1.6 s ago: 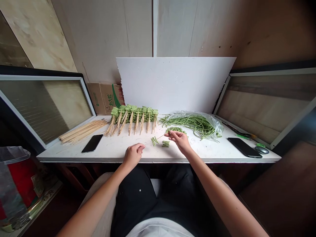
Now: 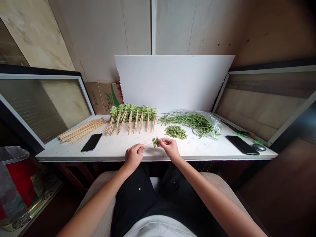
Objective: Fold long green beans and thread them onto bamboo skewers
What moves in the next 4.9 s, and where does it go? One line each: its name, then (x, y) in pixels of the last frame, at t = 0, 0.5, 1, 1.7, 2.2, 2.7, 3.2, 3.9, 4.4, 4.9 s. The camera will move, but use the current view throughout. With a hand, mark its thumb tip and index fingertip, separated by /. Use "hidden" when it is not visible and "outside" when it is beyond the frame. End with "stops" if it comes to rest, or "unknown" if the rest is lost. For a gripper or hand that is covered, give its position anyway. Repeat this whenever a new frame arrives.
short green bean piece: hidden hidden (167, 139) (170, 132) (168, 133) stops
right hand: (158, 140)/(158, 143) (168, 139)/(165, 138) (168, 139)/(165, 139) (170, 131)/(170, 131) (171, 132)/(168, 132) stops

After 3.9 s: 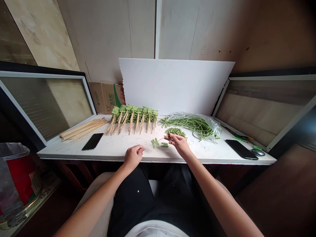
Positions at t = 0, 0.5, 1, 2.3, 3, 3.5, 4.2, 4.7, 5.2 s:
short green bean piece: (169, 136) (169, 135) (169, 136) (159, 136) (158, 138) (158, 139) stops
short green bean piece: hidden hidden hidden hidden (165, 143) (170, 136) stops
right hand: (171, 134)/(168, 136) (171, 135)/(169, 135) (171, 134)/(169, 135) (170, 134)/(166, 135) (167, 144)/(165, 143) (171, 136)/(170, 136) stops

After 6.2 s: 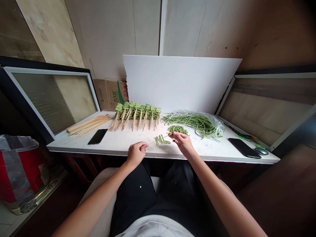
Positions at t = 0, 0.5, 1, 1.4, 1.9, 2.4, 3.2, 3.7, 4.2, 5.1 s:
short green bean piece: (173, 134) (172, 134) (171, 134) (169, 134) (162, 137) stops
right hand: (174, 133)/(173, 134) (173, 134)/(171, 135) (171, 134)/(170, 134) (170, 134)/(168, 134) (163, 138)/(163, 140) (162, 141)/(163, 140) (172, 141)/(170, 141) (171, 138)/(171, 138) (172, 134)/(172, 136) (172, 133)/(170, 133)

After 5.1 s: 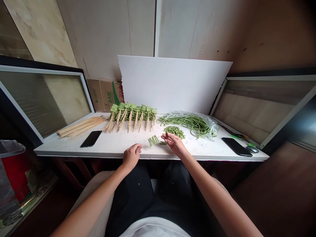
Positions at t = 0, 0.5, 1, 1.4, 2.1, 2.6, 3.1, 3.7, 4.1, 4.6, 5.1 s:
short green bean piece: (166, 134) (166, 136) (165, 137) (165, 138) (158, 142) (157, 138) (157, 140) stops
short green bean piece: hidden hidden hidden hidden hidden hidden (164, 143) (168, 137) stops
right hand: (168, 134)/(166, 134) (168, 134)/(165, 135) (167, 136)/(165, 136) (166, 137)/(164, 137) (159, 141)/(159, 143) (167, 139)/(165, 137) (164, 142)/(163, 142) (169, 136)/(168, 136) (169, 135)/(168, 136) stops

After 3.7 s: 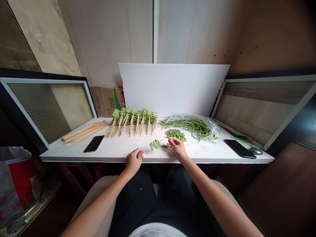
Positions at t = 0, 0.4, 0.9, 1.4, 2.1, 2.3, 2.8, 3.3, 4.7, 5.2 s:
short green bean piece: (169, 141) (169, 140) (167, 140) (167, 141) (166, 142) (165, 142) (161, 144) (157, 140) (159, 143) (159, 144)
right hand: (170, 139)/(169, 139) (170, 138)/(169, 139) (170, 139)/(167, 139) (169, 139)/(167, 141) (167, 140)/(165, 142) (166, 141)/(164, 143) (162, 145)/(163, 148) (166, 145)/(165, 143) (168, 140)/(166, 140) (167, 141)/(165, 141)

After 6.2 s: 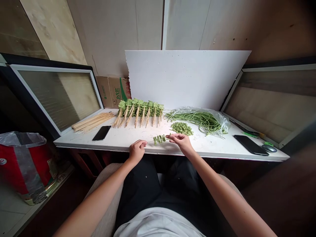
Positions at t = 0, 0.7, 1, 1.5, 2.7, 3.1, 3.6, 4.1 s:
short green bean piece: hidden (169, 139) (170, 139) (175, 133) (173, 134) (173, 134) (172, 135) (168, 138)

